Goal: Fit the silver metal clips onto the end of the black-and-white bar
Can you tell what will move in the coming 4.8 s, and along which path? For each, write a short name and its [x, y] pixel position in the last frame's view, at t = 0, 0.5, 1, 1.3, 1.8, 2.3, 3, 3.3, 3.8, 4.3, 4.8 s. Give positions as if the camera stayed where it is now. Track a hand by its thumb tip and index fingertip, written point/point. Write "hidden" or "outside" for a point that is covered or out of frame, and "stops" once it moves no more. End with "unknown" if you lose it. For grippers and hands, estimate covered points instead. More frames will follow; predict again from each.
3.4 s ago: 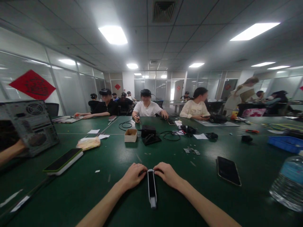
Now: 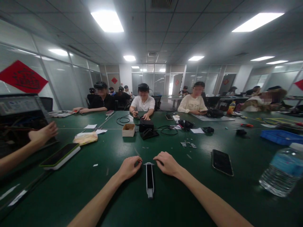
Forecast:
right hand: [157, 161]/[153, 160] [155, 165]/[154, 166] [155, 166]/[154, 165] [155, 166]/[154, 166] [155, 165]/[154, 166] [154, 164]/[153, 165] [154, 166]/[153, 164] [153, 166]/[152, 165] [153, 166]/[152, 164] [153, 166]/[152, 164] [158, 158]/[158, 155]

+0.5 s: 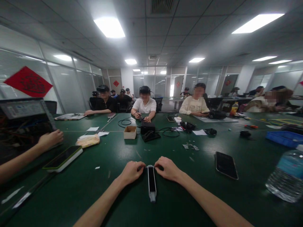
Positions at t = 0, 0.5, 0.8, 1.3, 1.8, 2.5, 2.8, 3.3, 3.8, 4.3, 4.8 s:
right hand: [157, 168]/[155, 168] [156, 168]/[156, 168] [157, 168]/[156, 169] [157, 168]/[156, 168] [156, 167]/[155, 168] [155, 168]/[155, 167] [155, 169]/[154, 167] [155, 168]/[154, 167] [155, 168]/[154, 167] [160, 160]/[160, 158] [195, 149]/[192, 148]

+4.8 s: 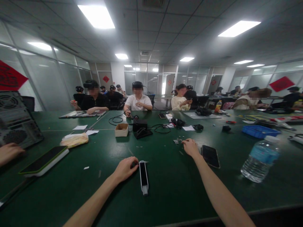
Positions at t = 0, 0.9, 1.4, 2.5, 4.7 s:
small silver metal clip: [177, 142] [178, 142] [152, 154] [148, 160] hidden
right hand: [184, 144]/[182, 143] [181, 141]/[181, 142] [153, 154]/[153, 157] [150, 160]/[149, 161] [150, 161]/[149, 163]

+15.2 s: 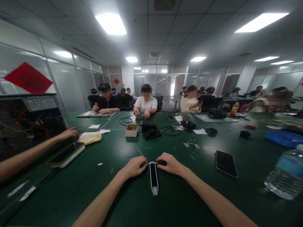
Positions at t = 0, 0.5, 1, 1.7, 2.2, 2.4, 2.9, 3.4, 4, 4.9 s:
right hand: [159, 166]/[156, 162] [160, 165]/[159, 166] [160, 163]/[161, 164] [161, 164]/[160, 164] [160, 165]/[160, 167] [160, 166]/[160, 166] [159, 165]/[160, 164] [159, 165]/[159, 164] stops

